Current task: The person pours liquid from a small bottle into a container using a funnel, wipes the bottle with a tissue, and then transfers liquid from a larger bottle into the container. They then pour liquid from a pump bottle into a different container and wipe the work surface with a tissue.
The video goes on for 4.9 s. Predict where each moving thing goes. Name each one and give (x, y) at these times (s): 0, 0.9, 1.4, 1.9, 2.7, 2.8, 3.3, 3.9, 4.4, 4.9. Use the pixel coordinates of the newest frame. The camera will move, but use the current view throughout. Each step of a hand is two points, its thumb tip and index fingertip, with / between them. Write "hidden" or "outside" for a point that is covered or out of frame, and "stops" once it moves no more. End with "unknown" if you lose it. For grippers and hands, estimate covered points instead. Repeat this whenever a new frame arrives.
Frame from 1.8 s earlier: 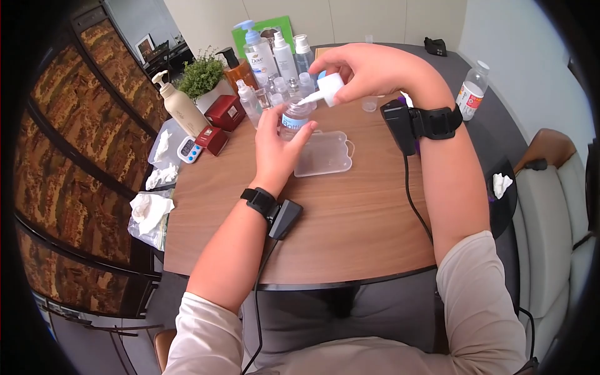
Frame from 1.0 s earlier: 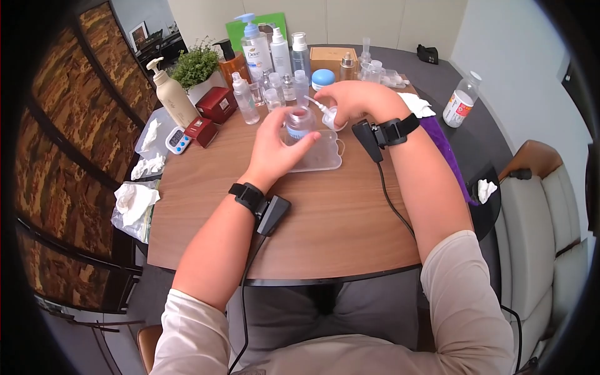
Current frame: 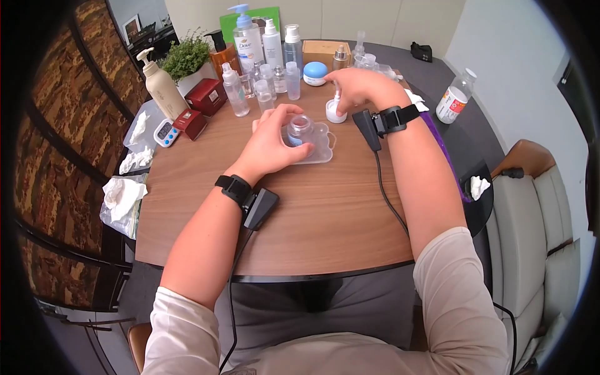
clear jar with blue label: (299, 132) (285, 137) stops
small translucent bottle cap: (262, 85) (262, 85) (262, 85) (262, 85) (275, 86) (275, 86) (277, 83) (281, 86) (281, 86) (292, 71)
left hand: (309, 150)/(299, 113) (295, 136)/(288, 101) (250, 97)/(268, 96) (262, 96)/(276, 91) (280, 106)/(262, 91) (281, 106)/(264, 92) (278, 105)/(265, 87) (279, 111)/(267, 92) (280, 110)/(268, 94) (278, 116)/(270, 97)
right hand: (342, 108)/(328, 82) (327, 92)/(327, 63) (317, 87)/(315, 63) (298, 75)/(294, 59) (269, 83)/(280, 82) (269, 84)/(281, 84) (276, 88)/(270, 78) (278, 91)/(273, 75) (286, 90)/(280, 83) (293, 77)/(286, 66)

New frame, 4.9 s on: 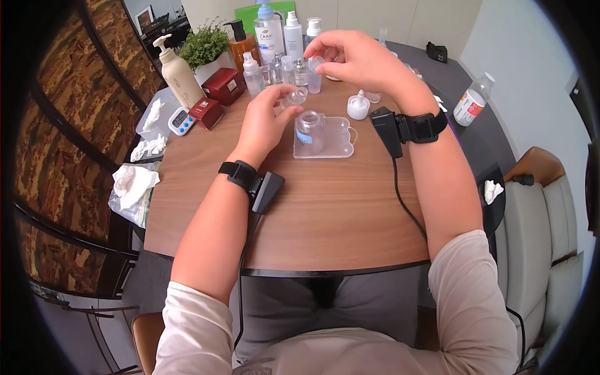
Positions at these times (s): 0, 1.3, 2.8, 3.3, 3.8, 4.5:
small translucent bottle cap: (316, 64) (311, 101) (312, 102) (313, 102) (313, 102) (324, 94)
left hand: (299, 109)/(291, 89) (295, 110)/(297, 90) (288, 105)/(297, 86) (289, 104)/(298, 86) (288, 102)/(298, 86) (294, 100)/(308, 93)
right hand: (319, 69)/(311, 58) (316, 105)/(306, 98) (317, 104)/(309, 96) (317, 106)/(309, 98) (319, 107)/(312, 99) (329, 99)/(320, 91)

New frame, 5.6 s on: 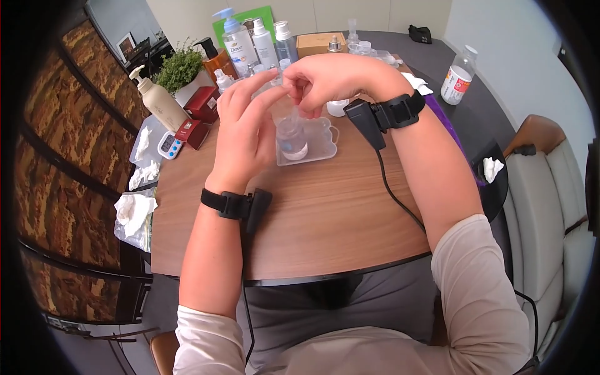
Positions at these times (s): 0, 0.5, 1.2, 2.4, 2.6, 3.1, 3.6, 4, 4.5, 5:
small clear bottle: (279, 107) (277, 102) (274, 101) (269, 101) stops
small translucent bottle cap: (299, 109) (299, 110) (301, 101) (287, 76) (287, 72) (285, 68) (288, 66) (300, 79) (313, 101) (312, 97)
left hand: (269, 114)/(288, 92) (288, 108)/(262, 73) (279, 107)/(271, 82) (282, 117)/(272, 79) (284, 113)/(271, 83) (283, 111)/(268, 76) (282, 109)/(263, 73) (282, 110)/(269, 80) stops
right hand: (304, 111)/(300, 100) (304, 111)/(299, 100) (305, 104)/(302, 90) (289, 79)/(284, 72) (289, 75)/(285, 70) (292, 70)/(286, 64) (291, 68)/(285, 62) (300, 83)/(297, 76) (317, 104)/(310, 96) (313, 99)/(308, 90)

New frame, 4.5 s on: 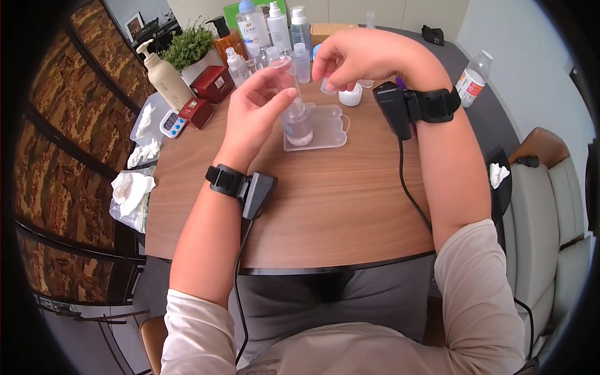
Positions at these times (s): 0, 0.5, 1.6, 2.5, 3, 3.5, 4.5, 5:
small clear bottle: (285, 80) (282, 81) (286, 79) (283, 83) (284, 79) (272, 80) (269, 72) (266, 70)
small translucent bottle cap: (328, 86) (328, 82) (328, 79) (326, 79) (325, 78) (324, 78) (293, 59) (291, 57)
left hand: (297, 92)/(287, 66) (296, 92)/(286, 65) (300, 93)/(291, 68) (295, 94)/(282, 66) (297, 91)/(278, 57) (291, 87)/(276, 56) (248, 67)/(258, 72) (244, 67)/(254, 71)
right hand: (333, 89)/(326, 81) (329, 84)/(324, 75) (327, 81)/(319, 72) (326, 81)/(317, 70) (324, 80)/(316, 70) (324, 81)/(315, 70) (298, 61)/(293, 53) (294, 58)/(296, 59)

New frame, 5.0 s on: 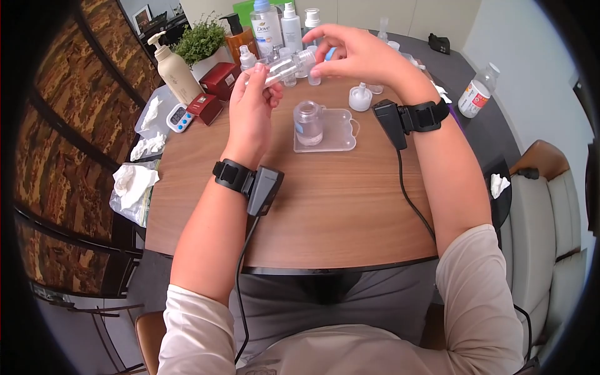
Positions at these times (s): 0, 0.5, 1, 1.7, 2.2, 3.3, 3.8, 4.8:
small clear bottle: (281, 70) (280, 73) (275, 63) (299, 58) (290, 90) (244, 87) (247, 71) (247, 71)
small translucent bottle cap: (307, 59) (308, 63) (303, 56) (311, 52) (299, 81) (249, 74) (256, 65) (256, 65)
frosted travel bottle: (314, 70) (314, 70) (314, 70) (314, 70) (314, 70) (314, 70) (310, 65) (281, 46)
left hand: (260, 66)/(269, 70) (262, 67)/(272, 71) (265, 68)/(273, 69) (293, 89)/(276, 73) (280, 108)/(269, 99) (277, 104)/(259, 99) (283, 103)/(254, 95) (279, 79)/(246, 53)
right hand: (311, 61)/(312, 62) (308, 61)/(309, 61) (309, 65)/(306, 61) (307, 63)/(301, 56) (312, 50)/(312, 47) (311, 79)/(298, 43) (313, 83)/(305, 50) (284, 55)/(268, 24)

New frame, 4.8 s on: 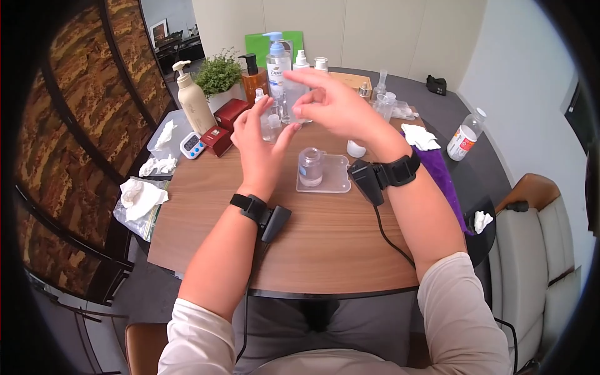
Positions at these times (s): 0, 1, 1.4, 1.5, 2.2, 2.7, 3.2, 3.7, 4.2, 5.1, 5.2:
frosted travel bottle: (296, 100) (307, 116) (311, 115) (311, 115) (306, 119) (306, 121) (300, 125) (303, 135) stops
left hand: (290, 126)/(264, 99) (306, 132)/(297, 109) (302, 130)/(302, 111) (303, 130)/(302, 112) (299, 131)/(298, 112) (291, 127)/(298, 114) (279, 120)/(293, 116) (286, 128)/(300, 129) (289, 130)/(303, 135) (283, 127)/(298, 133) (283, 127)/(298, 134)
right hand: (298, 108)/(286, 76) (309, 95)/(321, 97) (316, 98)/(306, 82) (315, 98)/(305, 82) (314, 102)/(308, 92) (323, 109)/(318, 103) (321, 112)/(315, 104) (321, 127)/(317, 120) (319, 133)/(315, 126) (322, 127)/(314, 120) (323, 128)/(316, 121)

